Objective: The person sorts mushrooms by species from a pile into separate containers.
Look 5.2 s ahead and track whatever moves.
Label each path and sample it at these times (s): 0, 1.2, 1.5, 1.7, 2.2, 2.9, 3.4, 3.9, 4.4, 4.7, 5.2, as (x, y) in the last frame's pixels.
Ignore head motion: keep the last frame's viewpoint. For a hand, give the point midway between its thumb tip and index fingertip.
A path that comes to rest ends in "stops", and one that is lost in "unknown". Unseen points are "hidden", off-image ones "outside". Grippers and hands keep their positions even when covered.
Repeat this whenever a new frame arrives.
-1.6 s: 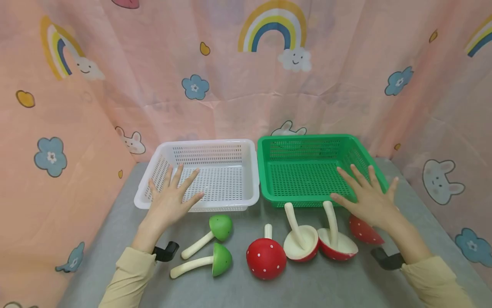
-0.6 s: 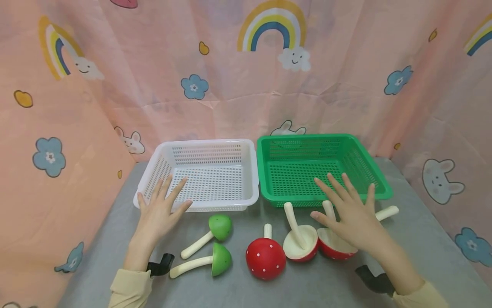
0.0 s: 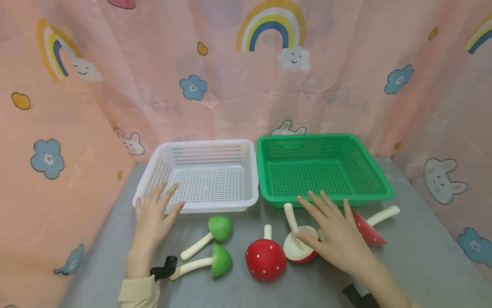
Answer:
red spotted toy mushroom: (266, 258) (266, 258) (265, 258) (265, 258) (265, 257) (262, 253) (258, 245) (251, 238) (240, 205) (232, 194) (230, 181)
left hand: (189, 193) (181, 207) stops
right hand: (302, 215) (269, 252) (265, 255) (265, 257) (265, 259) (264, 254) (262, 250) (256, 244) (245, 208) (238, 195) (236, 180)

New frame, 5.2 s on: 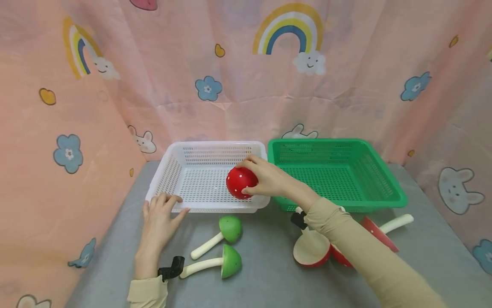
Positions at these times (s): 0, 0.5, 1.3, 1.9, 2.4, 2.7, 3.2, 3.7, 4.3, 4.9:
right hand: (248, 181) (245, 185) (243, 191) (252, 189) (270, 191) (285, 196) (301, 207) (308, 216) stops

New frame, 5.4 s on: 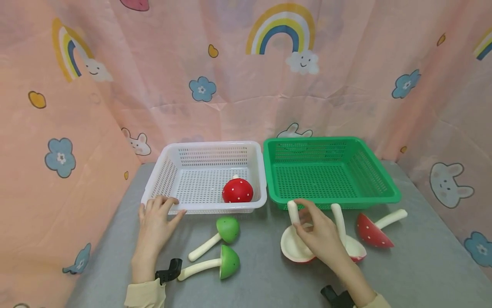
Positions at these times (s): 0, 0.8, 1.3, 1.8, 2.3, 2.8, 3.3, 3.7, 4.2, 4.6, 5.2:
red spotted toy mushroom: (298, 238) (282, 224) (264, 198) (251, 178) (244, 165) (240, 164) stops
right hand: (301, 212) (285, 198) (269, 174) (253, 154) (243, 147) (235, 150) (231, 158) (240, 154) (254, 161) (272, 168) (305, 189)

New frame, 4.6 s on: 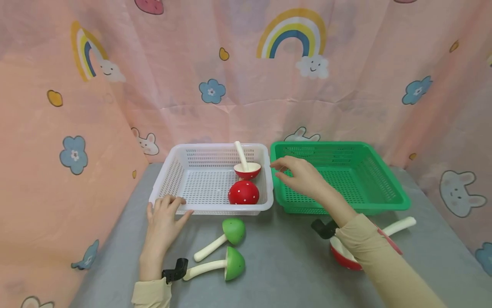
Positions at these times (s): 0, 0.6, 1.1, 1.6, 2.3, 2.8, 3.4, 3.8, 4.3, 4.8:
red spotted toy mushroom: (345, 250) (345, 250) (345, 250) (345, 250) (345, 250) (349, 245) (347, 247) (340, 245) (319, 231) (294, 208)
right hand: (280, 171) (312, 193) (333, 211) (341, 238) (354, 263) (355, 262) (352, 264) (340, 263) (332, 243) (309, 214)

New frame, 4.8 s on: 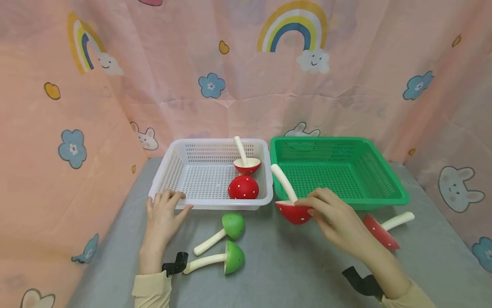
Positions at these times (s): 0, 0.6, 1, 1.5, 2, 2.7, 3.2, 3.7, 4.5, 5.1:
red spotted toy mushroom: (294, 203) (256, 180) (236, 175) (218, 181) (209, 184) (209, 189) (203, 190) stops
right hand: (309, 209) (272, 183) (249, 177) (229, 179) (218, 183) (216, 188) (223, 187) (249, 186) (303, 194) (338, 209)

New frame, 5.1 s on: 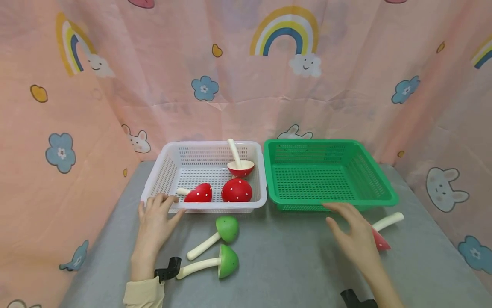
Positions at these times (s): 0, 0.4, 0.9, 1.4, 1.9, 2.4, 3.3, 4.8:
red spotted toy mushroom: (375, 231) (375, 231) (375, 230) (375, 230) (375, 231) (375, 241) (345, 244) (260, 184)
right hand: (331, 211) (354, 222) (372, 228) (374, 232) (377, 233) (379, 249) (354, 258) (271, 190)

